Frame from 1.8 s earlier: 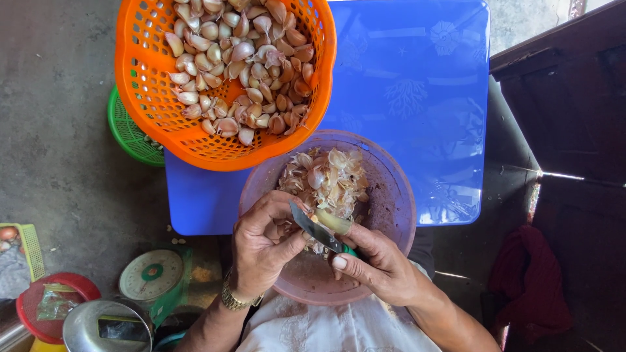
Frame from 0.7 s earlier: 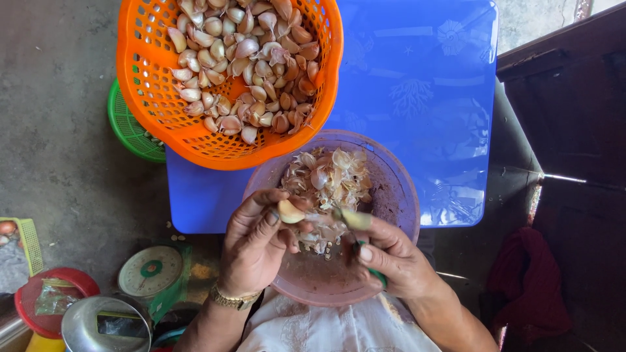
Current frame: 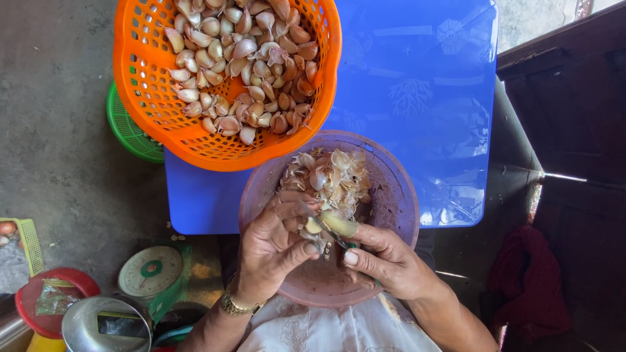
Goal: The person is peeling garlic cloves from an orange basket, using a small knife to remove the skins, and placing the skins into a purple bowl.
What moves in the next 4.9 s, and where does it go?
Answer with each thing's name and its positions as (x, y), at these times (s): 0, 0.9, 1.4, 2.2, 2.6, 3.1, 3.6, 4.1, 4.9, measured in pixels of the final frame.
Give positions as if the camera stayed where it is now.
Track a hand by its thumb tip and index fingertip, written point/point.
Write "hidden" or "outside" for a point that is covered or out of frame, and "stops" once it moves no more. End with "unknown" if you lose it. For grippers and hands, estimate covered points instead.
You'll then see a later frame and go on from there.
small green-handled knife: (339, 241) (350, 242) (331, 255) (345, 235) (345, 223) (349, 224) (352, 227) (330, 245) (339, 237)
garlic clove: (313, 226) (310, 232) (307, 230) (255, 240) (87, 148) hidden hidden hidden hidden
garlic clove: hidden hidden hidden hidden hidden hidden (231, 120) (303, 223) (316, 231)
left hand: (315, 246)/(313, 213) (308, 242)/(308, 217) (306, 244)/(298, 225) (246, 244)/(259, 226) (92, 156)/(66, 142) (209, 121)/(224, 132) (237, 122)/(233, 118) (308, 244)/(304, 219) (306, 241)/(306, 227)
right hand: (348, 258)/(327, 220) (353, 251)/(336, 210) (342, 276)/(325, 214) (346, 246)/(342, 185) (349, 237)/(344, 183) (355, 239)/(346, 190) (353, 242)/(352, 181) (341, 268)/(327, 212) (350, 254)/(328, 217)

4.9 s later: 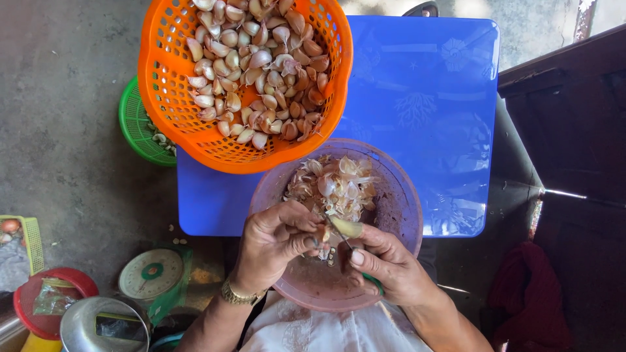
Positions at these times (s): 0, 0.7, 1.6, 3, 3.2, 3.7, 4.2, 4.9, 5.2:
small green-handled knife: (345, 241) (342, 245) (335, 244) (344, 242) (348, 240) (334, 250) (338, 239) (348, 235) (352, 227)
garlic clove: (324, 233) (327, 237) (323, 244) (325, 236) (316, 235) (319, 231) (320, 233) (304, 232) (293, 235)
left hand: (315, 242)/(314, 228) (320, 241)/(315, 218) (322, 242)/(315, 221) (319, 246)/(314, 230) (309, 240)/(311, 229) (318, 239)/(310, 230) (315, 243)/(313, 228) (300, 240)/(303, 221) (286, 242)/(288, 225)
right hand: (356, 257)/(334, 222) (353, 263)/(331, 232) (342, 265)/(327, 222) (346, 254)/(329, 217) (350, 254)/(332, 210) (344, 269)/(325, 223) (346, 258)/(329, 222) (351, 253)/(340, 212) (357, 240)/(356, 185)

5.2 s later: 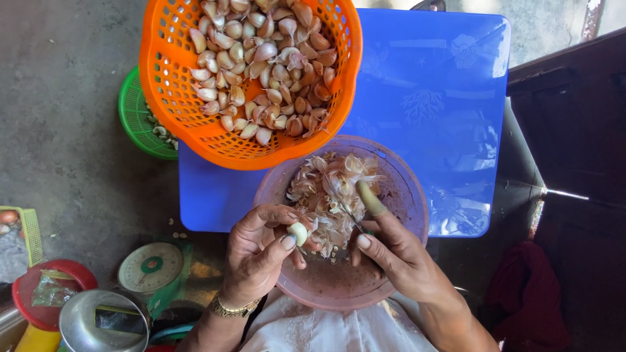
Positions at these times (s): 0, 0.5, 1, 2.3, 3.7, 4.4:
small green-handled knife: (357, 225) (352, 238) (353, 225) (361, 242) (353, 242) (360, 228)
garlic clove: (297, 233) (296, 239) (93, 120) hidden hidden hidden
garlic clove: hidden hidden hidden (299, 188) (312, 232) (274, 213)
left hand: (290, 239)/(292, 222) (290, 245)/(293, 229) (114, 133)/(73, 108) (308, 198)/(303, 182) (312, 241)/(304, 222) (259, 219)/(257, 214)
right hand: (363, 239)/(362, 182) (357, 250)/(340, 204) (355, 242)/(349, 188) (362, 254)/(347, 207) (357, 257)/(339, 217) (359, 240)/(351, 191)

